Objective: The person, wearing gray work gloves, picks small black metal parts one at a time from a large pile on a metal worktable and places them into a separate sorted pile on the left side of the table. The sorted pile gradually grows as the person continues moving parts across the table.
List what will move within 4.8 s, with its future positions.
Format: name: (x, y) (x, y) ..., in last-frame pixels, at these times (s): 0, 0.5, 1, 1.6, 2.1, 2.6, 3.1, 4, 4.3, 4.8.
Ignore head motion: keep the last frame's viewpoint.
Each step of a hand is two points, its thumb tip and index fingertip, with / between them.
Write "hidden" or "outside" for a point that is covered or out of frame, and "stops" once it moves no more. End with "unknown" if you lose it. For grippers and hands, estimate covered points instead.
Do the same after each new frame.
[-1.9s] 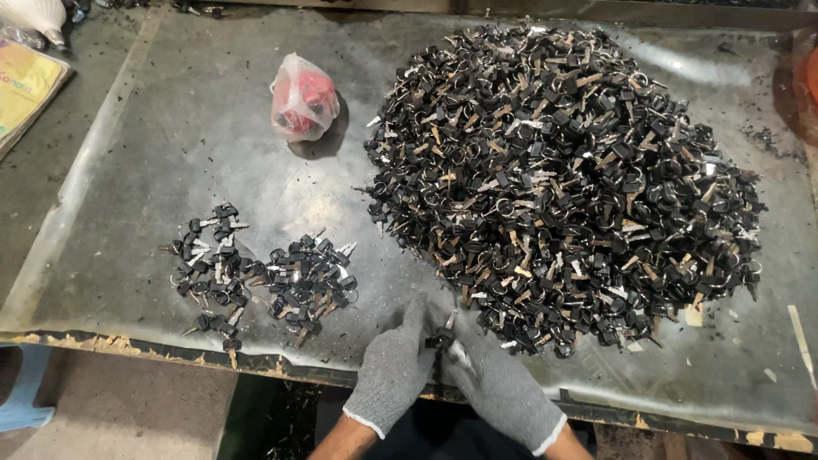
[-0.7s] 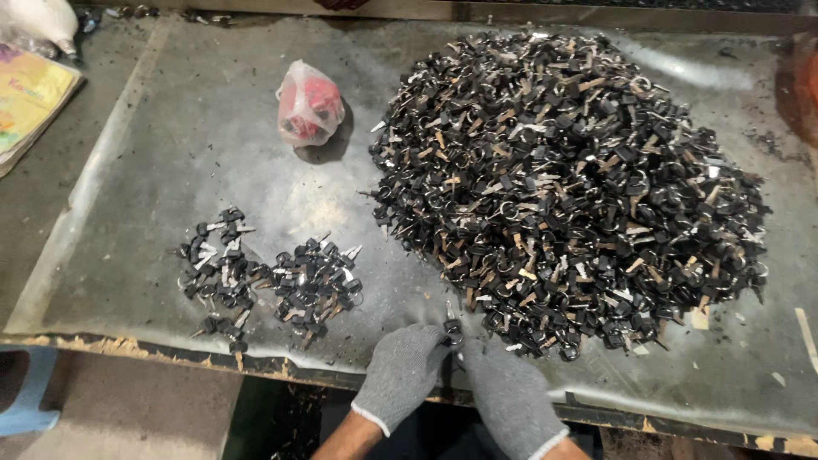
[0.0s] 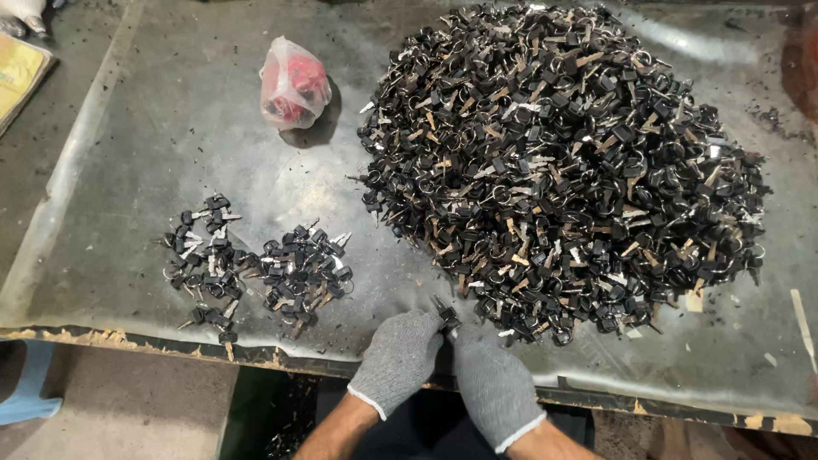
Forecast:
black-headed keys on a ring: (447, 318) (445, 316) (444, 317) (446, 313) (448, 327) (446, 327) (452, 328) (434, 318) (304, 315) (304, 315)
left hand: (438, 339)/(436, 331) (436, 342)/(439, 331) (434, 338)/(431, 307) (432, 348)/(431, 331) (437, 343)/(427, 346) (433, 349)/(430, 348) (435, 346)/(430, 338) (418, 322)/(410, 335) (468, 279)/(454, 267) (446, 338)/(451, 320)
right hand: (460, 346)/(481, 341) (462, 342)/(475, 317) (476, 352)/(468, 333) (456, 344)/(464, 323) (471, 346)/(477, 341) (445, 362)/(456, 349) (465, 350)/(469, 330) (465, 359)/(482, 350) (464, 355)/(475, 329) (490, 364)/(480, 347)

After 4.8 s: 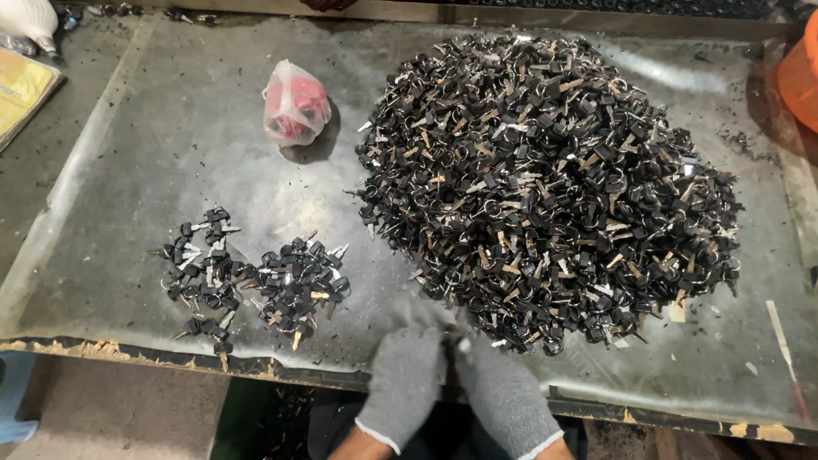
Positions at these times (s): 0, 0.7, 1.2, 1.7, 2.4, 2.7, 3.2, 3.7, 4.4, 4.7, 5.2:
small metal trimming blade: (463, 345) (453, 348) (447, 349) (464, 345) (450, 350) (442, 353) (451, 347) (444, 356) (444, 356) (460, 342) (459, 363)
black-headed keys on a ring: (445, 325) (445, 328) (445, 328) (448, 326) (439, 328) (443, 330) (442, 324) (441, 347) stops
left hand: (440, 350)/(445, 332) (431, 351)/(432, 337) (427, 354)/(430, 340) (429, 356)/(431, 328) (425, 352)/(431, 327) (424, 356)/(435, 335) (430, 352)/(428, 344) (422, 359)/(434, 337) (422, 361)/(432, 338) (424, 359)/(429, 329) (426, 349)/(424, 337)
right hand: (483, 378)/(473, 361) (448, 360)/(460, 318) (460, 369)/(469, 344) (458, 361)/(464, 323) (463, 357)/(466, 328) (454, 378)/(458, 354) (450, 357)/(456, 332) (454, 376)/(463, 364) (458, 374)/(467, 350) (447, 352)/(448, 329) (454, 375)/(454, 309)

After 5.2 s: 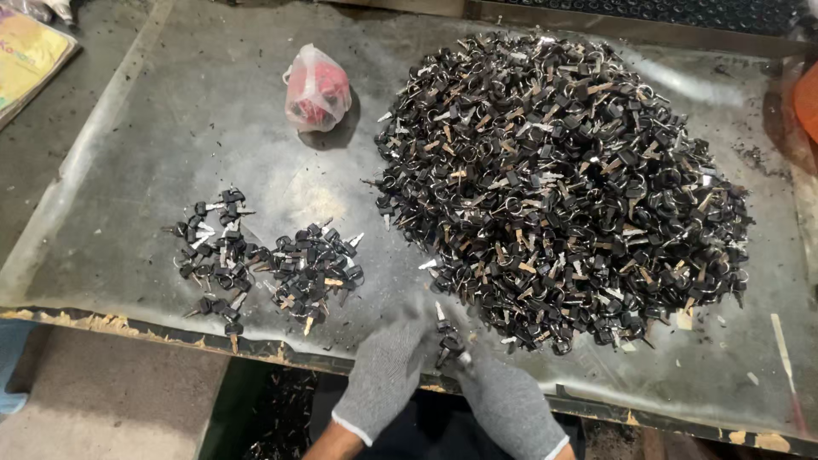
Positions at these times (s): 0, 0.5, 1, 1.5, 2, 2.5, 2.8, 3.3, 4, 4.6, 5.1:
small metal trimming blade: (464, 358) (468, 347) (457, 343) (450, 333) (451, 333) (447, 347) (457, 339) (460, 351) stops
black-headed keys on a ring: (447, 339) (452, 327) (445, 329) (442, 321) (445, 323) (447, 329) (442, 334) (447, 331) (452, 336) hidden hidden
left hand: (433, 342)/(431, 331) (434, 342)/(431, 324) (433, 344)/(433, 331) (431, 343)/(434, 332) (431, 342)/(434, 332) (428, 346)/(435, 316) (429, 349)/(427, 311) (430, 346)/(427, 338) (432, 345)/(431, 343) (446, 325)/(444, 312) (428, 336)/(420, 311)
right hand: (458, 370)/(462, 304) (467, 370)/(464, 356) (458, 359)/(471, 324) (462, 345)/(467, 334) (457, 350)/(471, 315) (456, 357)/(463, 340) (453, 355)/(455, 315) (462, 360)/(470, 333) (455, 354)/(467, 316) (457, 365)/(473, 324) (455, 363)/(468, 314)

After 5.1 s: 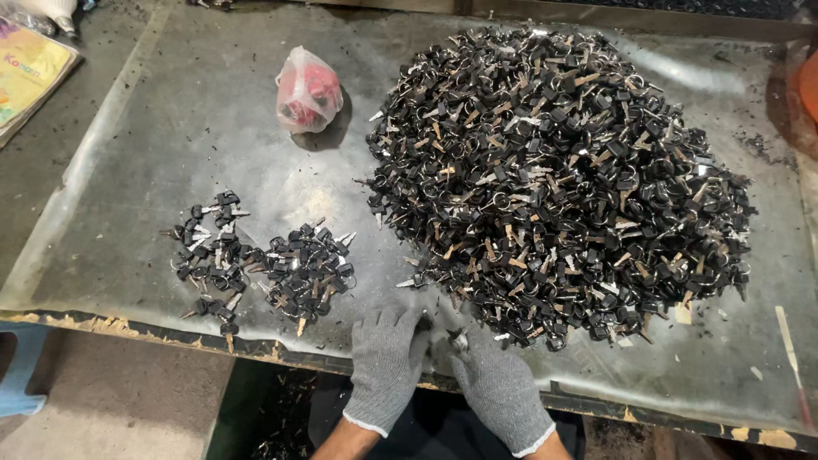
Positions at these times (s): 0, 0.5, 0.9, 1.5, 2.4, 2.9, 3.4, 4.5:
small metal trimming blade: (460, 342) (459, 354) (450, 342) (445, 347) (445, 344) (452, 354) (442, 340) (454, 337)
black-headed keys on a ring: (424, 323) (443, 321) (446, 321) (437, 322) (443, 326) (447, 330) (440, 329) (434, 320)
left hand: (424, 334)/(415, 309) (435, 344)/(429, 316) (430, 344)/(434, 331) (425, 344)/(434, 316) (433, 350)/(424, 352) (444, 333)/(445, 323) (426, 342)/(428, 331) (429, 344)/(431, 326)
right hand: (452, 360)/(465, 311) (455, 370)/(475, 330) (458, 358)/(472, 311) (462, 357)/(452, 302) (446, 363)/(461, 350) (451, 370)/(465, 356) (447, 355)/(460, 309) (452, 351)/(462, 318)

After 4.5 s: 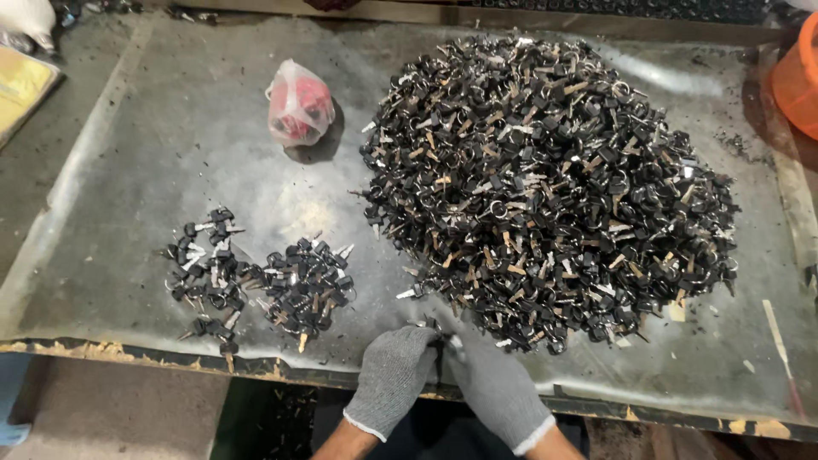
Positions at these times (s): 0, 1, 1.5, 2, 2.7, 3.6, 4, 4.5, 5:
right hand: (454, 358)/(461, 324) (464, 381)/(468, 340) (461, 358)/(463, 309) (449, 362)/(465, 348) (469, 363)/(477, 348) (460, 354)/(473, 345) (457, 352)/(464, 317) (458, 359)/(463, 332) (464, 364)/(469, 332)

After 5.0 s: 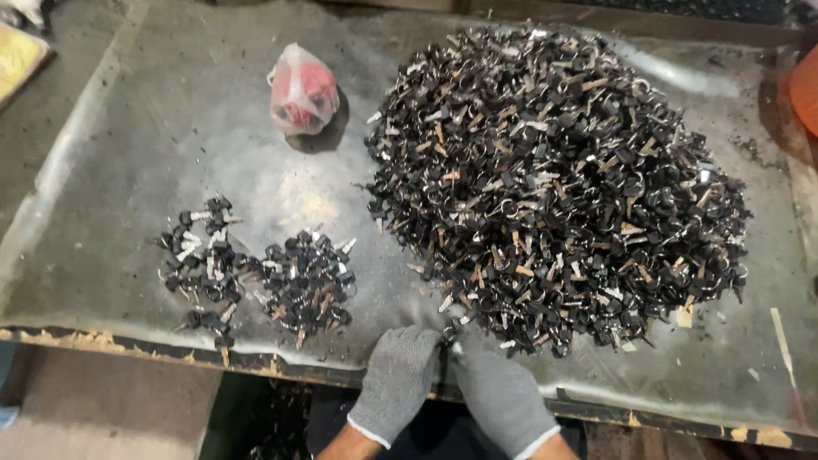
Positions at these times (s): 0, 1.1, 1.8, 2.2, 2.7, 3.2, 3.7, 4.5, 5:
small metal trimming blade: (456, 348) (452, 344) (446, 347) (442, 352) (437, 371) (459, 343) (484, 341) (450, 344) (438, 347)
left hand: (429, 351)/(435, 335) (429, 349)/(431, 337) (426, 349)/(423, 340) (427, 361)/(422, 354) (422, 363)/(418, 358) (441, 369)/(424, 367) (435, 339)/(441, 324) (429, 351)/(429, 339) (420, 357)/(433, 332)
right hand: (464, 363)/(470, 331) (453, 360)/(466, 337) (449, 355)/(461, 326) (451, 366)/(462, 363) (452, 384)/(449, 362) (457, 365)/(458, 319) (476, 355)/(493, 352) (453, 356)/(462, 343) (460, 365)/(459, 348)

